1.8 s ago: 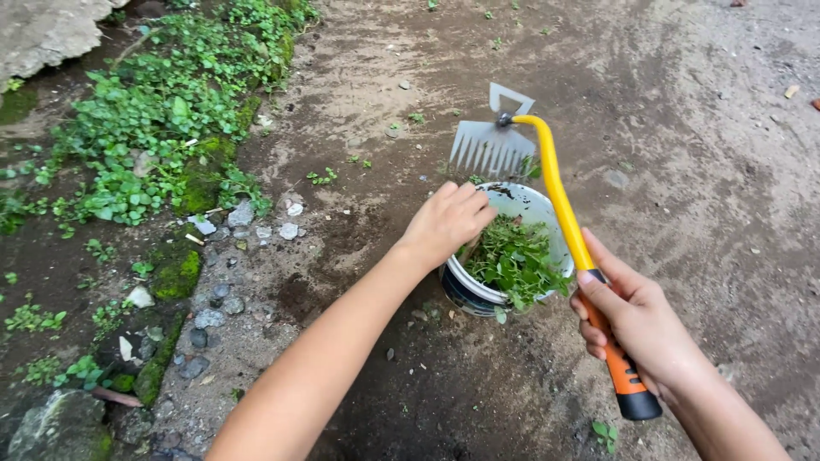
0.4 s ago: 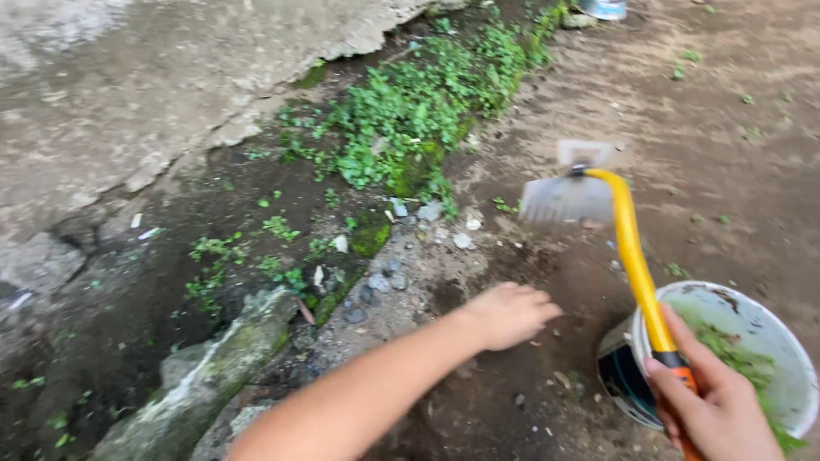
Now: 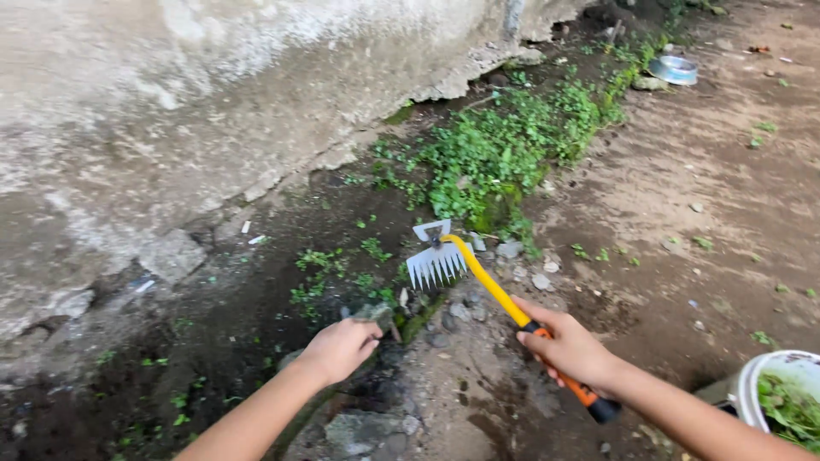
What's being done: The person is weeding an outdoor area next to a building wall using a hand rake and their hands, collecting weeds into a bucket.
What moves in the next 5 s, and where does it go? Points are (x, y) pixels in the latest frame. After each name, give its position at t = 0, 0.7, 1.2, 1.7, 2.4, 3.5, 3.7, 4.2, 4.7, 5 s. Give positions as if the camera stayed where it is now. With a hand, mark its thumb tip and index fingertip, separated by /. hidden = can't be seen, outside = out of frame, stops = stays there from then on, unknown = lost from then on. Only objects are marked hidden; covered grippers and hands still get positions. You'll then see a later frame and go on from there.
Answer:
hand rake with yellow and orange handle: (484, 278) (317, 237) (354, 270) (332, 216) (338, 245) (302, 242) (314, 238) (329, 246) (315, 235) (341, 240)
left hand: (378, 349)/(381, 342) (285, 353)/(290, 347) (302, 310)/(303, 306) (274, 308)/(279, 307) (271, 311)/(276, 309) (222, 311)/(230, 307) (217, 321)/(224, 316) (217, 323)/(222, 320) (226, 327)/(230, 325) (230, 327)/(234, 325)
right hand: (517, 339)/(510, 300) (341, 261)/(330, 237) (389, 294)/(372, 271) (358, 251)/(350, 221) (374, 279)/(367, 254) (333, 271)/(321, 242) (341, 268)/(332, 242) (362, 269)/(353, 245) (343, 262)/(336, 236) (380, 260)/(366, 238)

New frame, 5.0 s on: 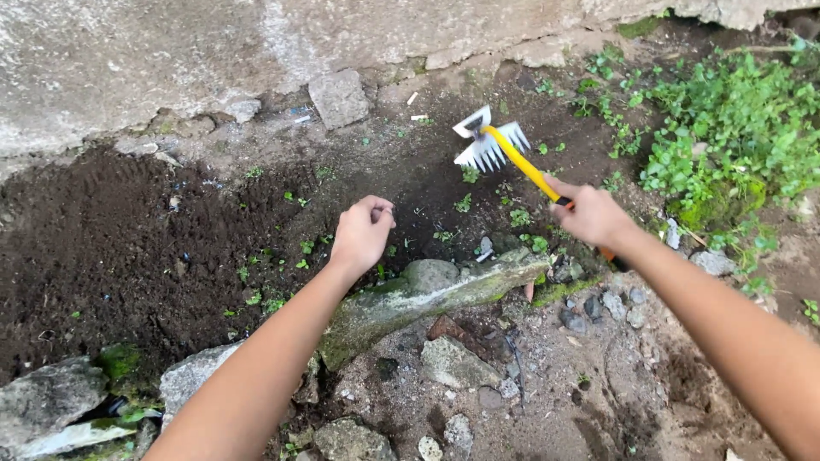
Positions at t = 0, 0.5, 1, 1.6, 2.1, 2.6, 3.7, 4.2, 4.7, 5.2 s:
hand rake with yellow and orange handle: (525, 166) (531, 170) (534, 194) (502, 192) (604, 170) (531, 196) (608, 212) (610, 210) (611, 253) (650, 195)
small weed clump with roots: hidden (442, 230) (442, 230) (442, 230) (442, 230) (444, 228) (448, 216) (446, 216) (462, 205) (483, 192)
left hand: (388, 212)/(389, 210) (389, 206)/(391, 203) (390, 208)/(390, 207) (414, 225)/(415, 219) (429, 232)/(426, 226) (437, 245)/(428, 225) (437, 222)/(440, 219) (429, 223)/(441, 218) (449, 202)/(455, 206) (467, 200)/(478, 201)
right hand: (563, 210)/(554, 177) (565, 219)/(556, 179) (581, 245)/(564, 208) (556, 241)/(537, 204) (634, 239)/(633, 196) (581, 250)/(566, 214) (617, 268)/(627, 236) (609, 258)/(619, 232) (649, 304)/(628, 282) (673, 245)/(660, 218)

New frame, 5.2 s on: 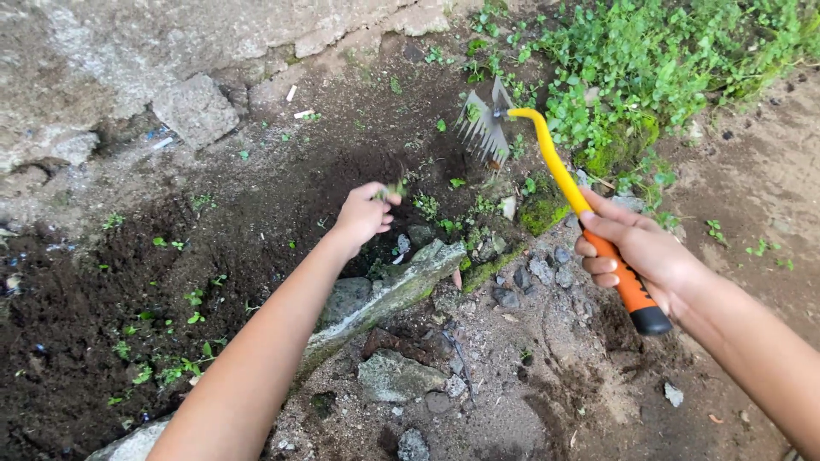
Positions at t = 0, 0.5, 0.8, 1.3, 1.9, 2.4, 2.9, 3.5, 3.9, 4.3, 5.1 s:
hand rake with yellow and orange handle: (559, 169) (528, 173) (517, 182) (524, 186) (784, 230) outside (752, 263) (407, 206) (295, 265) (324, 224) (352, 179)
small weed clump with roots: (391, 192) (379, 238) (382, 248) (388, 213) (640, 202) (743, 338) (743, 338) hidden hidden hidden hidden
handful of leafy weed sprigs: hidden hidden hidden hidden hidden hidden hidden hidden hidden (233, 302) (192, 297)
left hand: (382, 198)/(395, 197) (385, 274)/(359, 228) (382, 277)/(379, 239) (391, 227)/(387, 222) (625, 211)/(604, 203) (658, 290)/(648, 272) (464, 196)/(468, 190) (203, 330)/(204, 302) (243, 354)/(231, 355) (219, 304)/(226, 304) (299, 302)/(292, 296)
right hand: (587, 221)/(573, 192) (575, 226)/(548, 197) (567, 239)/(539, 211) (570, 246)/(546, 214) (813, 313)/(796, 262) outside (758, 351)/(779, 306) (449, 292)/(448, 235) (341, 322)/(335, 269) (365, 273)/(357, 225) (385, 222)/(377, 185)

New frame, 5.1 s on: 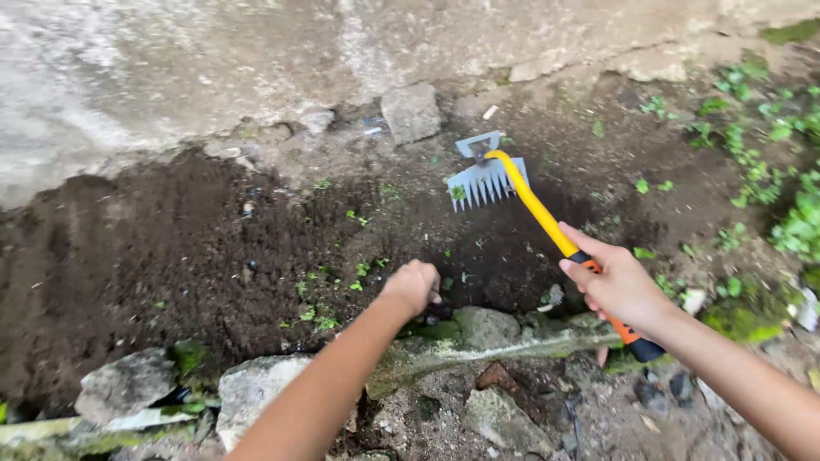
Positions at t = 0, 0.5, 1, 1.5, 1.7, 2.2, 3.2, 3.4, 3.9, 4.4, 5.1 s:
hand rake with yellow and orange handle: (538, 211) (518, 204) (519, 205) (514, 208) (513, 208) (511, 209) (502, 206) (503, 208) (506, 213) (507, 217) (627, 226)
handful of leafy weed sprigs: (358, 261) (341, 251) (346, 243) (358, 235) (366, 236) (335, 214) (352, 206) (354, 209) (354, 240) (364, 270) (427, 222)
left hand: (436, 300)/(431, 292) (361, 272)/(349, 262) (357, 265)/(356, 260) (364, 256)/(369, 246) (383, 268)/(375, 251) (342, 217)/(347, 215) (358, 221)/(356, 214) (365, 223)/(358, 212) (346, 256)/(350, 253) (350, 302)/(367, 275) (423, 224)/(431, 215)
right hand: (559, 267)/(561, 225) (545, 261)/(544, 221) (545, 267)/(547, 225) (539, 270)/(541, 228) (538, 271)/(541, 230) (536, 271)/(540, 230) (529, 272)/(533, 230) (530, 274)/(533, 232) (531, 275)/(533, 232) (532, 280)/(534, 236) (633, 299)/(649, 248)

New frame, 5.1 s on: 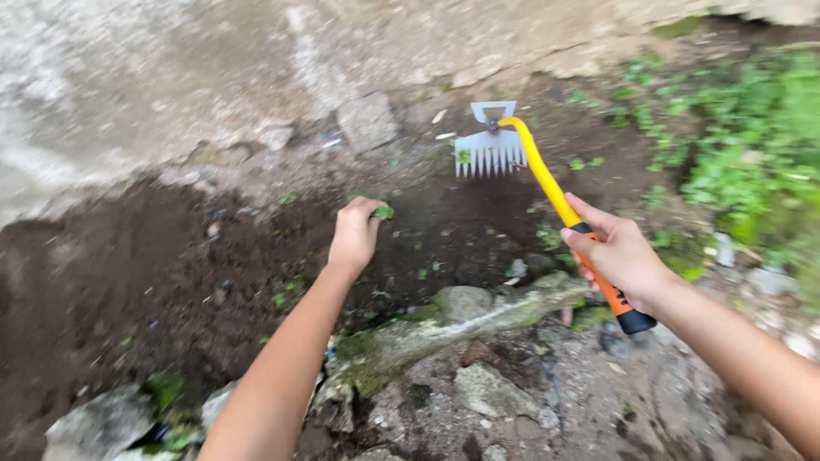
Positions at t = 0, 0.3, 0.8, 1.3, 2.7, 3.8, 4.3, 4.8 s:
hand rake with yellow and orange handle: (547, 182) (685, 194) outside outside (380, 250) (417, 228) (416, 233) (418, 237)
handful of leafy weed sprigs: (382, 213) (554, 200) outside hidden hidden hidden hidden hidden
handful of small green weeds: hidden hidden hidden hidden hidden (316, 278) (327, 285) (294, 293)
left hand: (378, 215)/(385, 206) (550, 204)/(558, 196) outside (680, 275)/(689, 275) (286, 295)/(278, 289) (313, 273)/(312, 272) (316, 294)/(325, 283) (315, 287)/(292, 289)
right hand: (563, 239)/(568, 198) (697, 270)/(708, 222) outside outside (430, 294)/(411, 257) (450, 276)/(444, 238) (447, 280)/(442, 243) (448, 281)/(441, 245)

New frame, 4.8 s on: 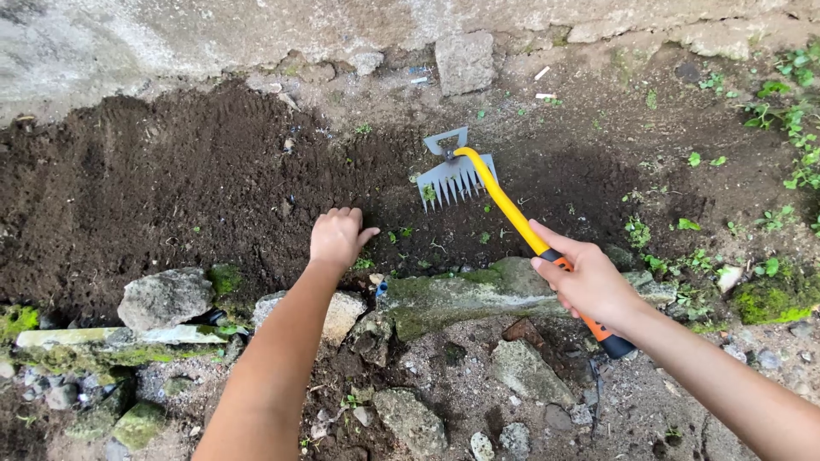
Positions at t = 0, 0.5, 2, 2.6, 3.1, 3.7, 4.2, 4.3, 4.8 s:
hand rake with yellow and orange handle: (507, 207) (505, 208) (532, 204) (548, 207) (549, 206) (607, 211) outside outside outside
handful of small green weeds: (356, 230) hidden hidden hidden (465, 188) (620, 202) (817, 219) outside outside
left hand: (378, 230)/(354, 226) (374, 226)/(374, 228) (425, 220)/(403, 224) (452, 247)/(425, 234) (458, 197)/(443, 201) (501, 183)/(494, 190) (773, 229)/(744, 233) outside outside
right hand: (530, 264)/(531, 222) (530, 269)/(531, 226) (550, 262)/(553, 219) (567, 269)/(571, 225) (568, 269)/(573, 223) (622, 290)/(634, 235) outside outside outside

